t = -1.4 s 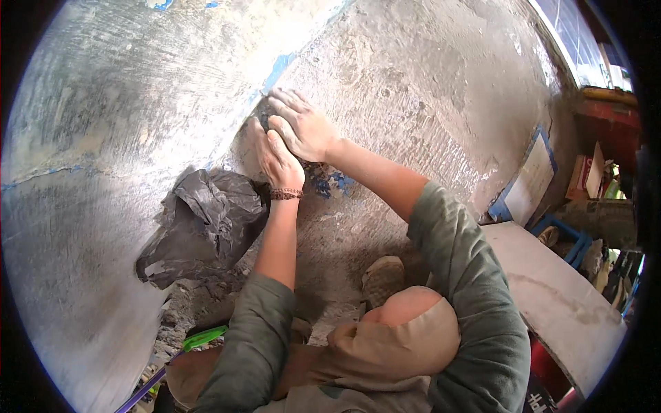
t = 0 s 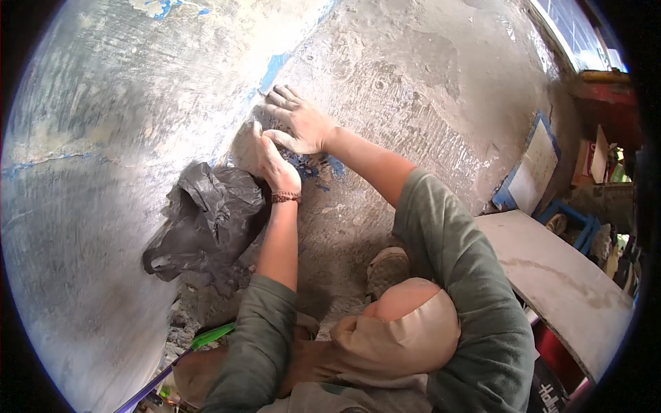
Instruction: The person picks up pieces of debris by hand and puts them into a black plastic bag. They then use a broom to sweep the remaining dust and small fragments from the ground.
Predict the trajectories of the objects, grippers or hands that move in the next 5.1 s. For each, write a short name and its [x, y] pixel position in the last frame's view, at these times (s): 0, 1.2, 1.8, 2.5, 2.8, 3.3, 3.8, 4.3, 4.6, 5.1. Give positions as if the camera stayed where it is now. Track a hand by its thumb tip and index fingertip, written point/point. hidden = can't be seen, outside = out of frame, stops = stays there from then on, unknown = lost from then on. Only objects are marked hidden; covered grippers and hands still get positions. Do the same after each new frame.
black plastic bag: [207, 221] [207, 221] [207, 221] [207, 221] [218, 211] [224, 188] [232, 176] [241, 187] [227, 194] [222, 196]
handful of plaster and paint chips: [271, 124] [304, 141] [284, 147] [290, 152] [290, 136] [346, 111] [176, 201] [209, 199] hidden hidden
left hand: [266, 135]/[259, 119] [288, 132]/[291, 112] [277, 153]/[269, 132] [221, 204]/[212, 180] [163, 263]/[156, 248] [232, 256]/[217, 233] [249, 252]/[248, 226] [251, 263]/[251, 241] [243, 264]/[242, 244] [237, 262]/[231, 253]
right hand: [268, 133]/[266, 99] [294, 167]/[310, 117] [292, 174]/[268, 136] [288, 163]/[281, 139] [294, 142]/[287, 126] [324, 105]/[335, 117] [140, 195]/[160, 193] [208, 190]/[219, 175] [210, 203]/[218, 195] [332, 150]/[365, 104]

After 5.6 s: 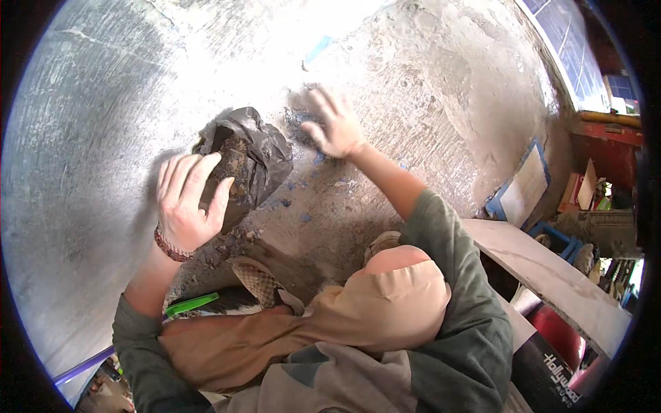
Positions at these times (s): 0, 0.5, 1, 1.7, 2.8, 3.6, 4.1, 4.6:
black plastic bag: [248, 160] [240, 159] [238, 163] [232, 169] [237, 166] [232, 163] [235, 163] [238, 176]
small handful of dusty debris: [303, 122] [299, 133] [307, 134] [319, 110] [223, 151] hidden hidden hidden
left hand: [224, 176]/[215, 151] [214, 165]/[205, 137] [204, 158]/[198, 135] [180, 176]/[172, 157] [173, 168]/[167, 155] [158, 183]/[157, 171] [171, 184]/[167, 168] [191, 187]/[191, 156]
right hand: [305, 123]/[314, 90] [293, 135]/[287, 113] [299, 133]/[300, 119] [308, 108]/[316, 110] [225, 148]/[225, 135] [313, 138]/[309, 117] [342, 136]/[330, 129] [224, 170]/[210, 162]

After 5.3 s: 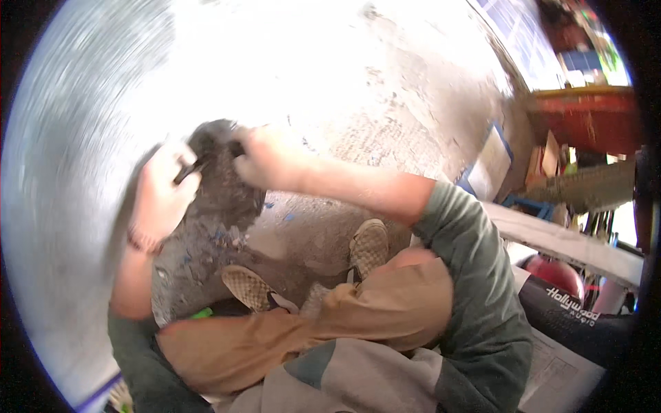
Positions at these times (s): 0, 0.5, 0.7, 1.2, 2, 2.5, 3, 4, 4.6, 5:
black plastic bag: [224, 178] [263, 180] [311, 241] [390, 305] [371, 302] stops
purple and green broom: [196, 315] [196, 315] [196, 315] [196, 315] [196, 315] [127, 405] [133, 394] [152, 376] stops
flat orange-brown strip: hidden hidden hidden hidden hidden hidden [203, 330] [203, 330] [211, 321] [174, 288]
left hand: [193, 173]/[192, 159] [216, 237]/[208, 216] [277, 311]/[263, 294] [377, 366]/[365, 351] [150, 369]/[138, 360] [112, 401]/[116, 399] [128, 385]/[126, 383] [225, 338]/[220, 336] [220, 316]/[214, 312] [182, 294]/[178, 287]
right hand: [241, 153]/[236, 137] [251, 218]/[262, 181] [355, 288]/[359, 257] [428, 316]/[432, 306] [273, 352]/[276, 338] [311, 365]/[310, 351] [318, 341]/[320, 330] [261, 295]/[261, 288] [200, 267]/[190, 254] [203, 269]/[196, 260]

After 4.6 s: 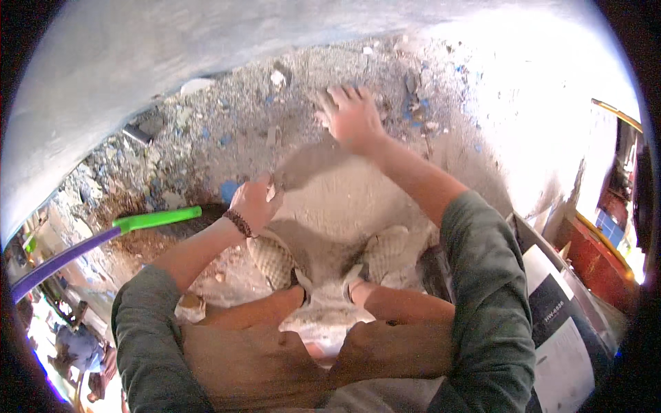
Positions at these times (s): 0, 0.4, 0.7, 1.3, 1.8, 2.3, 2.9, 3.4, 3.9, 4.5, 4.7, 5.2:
flat orange-brown strip: [272, 191] [278, 111] [271, 140] [260, 154] hidden hidden hidden hidden hidden hidden hidden hidden
pile of rubble and blue paint flakes: hidden hidden hidden hidden hidden [368, 90] [360, 96] [334, 95] [295, 104] [297, 106] [317, 108] [315, 109]
left hand: [277, 191]/[266, 182] [275, 128]/[269, 115] [266, 146]/[257, 137] [257, 153]/[270, 158] [193, 282]/[188, 273] [225, 225]/[221, 217] [296, 85]/[273, 69] [316, 87]/[277, 62] [189, 90]/[155, 111] [199, 101]/[169, 105] [242, 96]/[199, 93] [229, 84]/[189, 88]
right hand: [320, 114]/[320, 91] [336, 120]/[335, 103] [340, 127]/[323, 114] [271, 156]/[270, 143] [408, 114]/[407, 104] [495, 97]/[511, 107] [423, 64]/[440, 44] [366, 78]/[384, 49] [344, 84]/[358, 53] [386, 95]/[409, 71] [403, 113]/[431, 96] [369, 61]/[403, 41]

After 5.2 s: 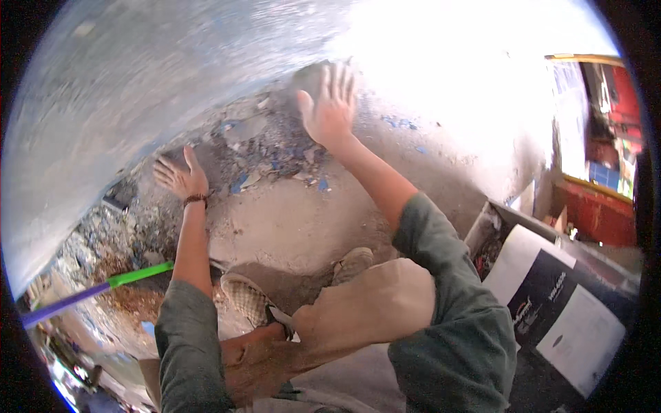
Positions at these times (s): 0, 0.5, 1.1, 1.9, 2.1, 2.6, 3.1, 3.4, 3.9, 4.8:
pile of rubble and blue paint flakes: [268, 153] [274, 152] [281, 154] [278, 157] [266, 151] [259, 159] [263, 150] [264, 158] [256, 160] [272, 155]
left hand: [188, 144]/[158, 150] [201, 134]/[169, 136] [214, 136]/[183, 133] [234, 128]/[200, 126] [250, 129]/[225, 117] [242, 133]/[230, 116] [250, 156]/[227, 138] [224, 187]/[194, 188] [225, 205]/[192, 213] [239, 169]/[197, 169]
right hand: [300, 98]/[327, 70] [424, 131]/[443, 134] [451, 78]/[464, 75] [292, 90]/[319, 66] [266, 124]/[278, 94] [246, 135]/[253, 105] [278, 148]/[302, 117] [314, 135]/[339, 110] [287, 159]/[295, 129] [319, 163]/[329, 138]

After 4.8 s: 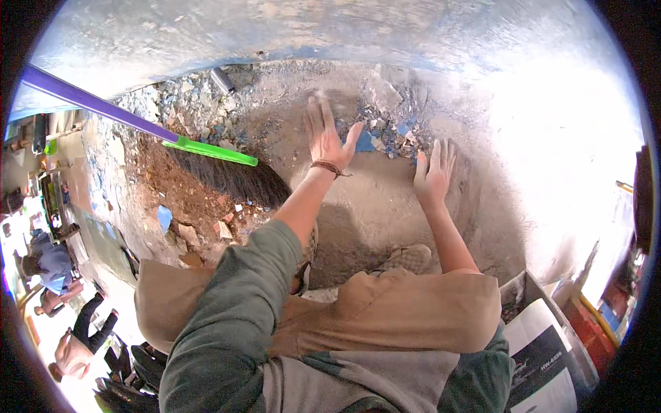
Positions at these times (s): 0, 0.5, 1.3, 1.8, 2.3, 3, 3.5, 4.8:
pile of rubble and blue paint flakes: [387, 124] [386, 127] [367, 121] [374, 123] [374, 128] [355, 123] [369, 126] [384, 142]
left hand: [352, 119]/[311, 98] [364, 109]/[332, 80] [314, 61]/[276, 57] [367, 78]/[345, 62] [362, 82]/[369, 78] [344, 83]/[336, 68] [346, 111]/[318, 84] [439, 131]/[433, 122]
right hand: [422, 153]/[439, 138] [418, 155]/[436, 139] [418, 157]/[433, 139] [392, 85]/[411, 69] [371, 93]/[381, 72] [359, 92]/[366, 74] [403, 123]/[419, 108] [516, 311]/[515, 306]

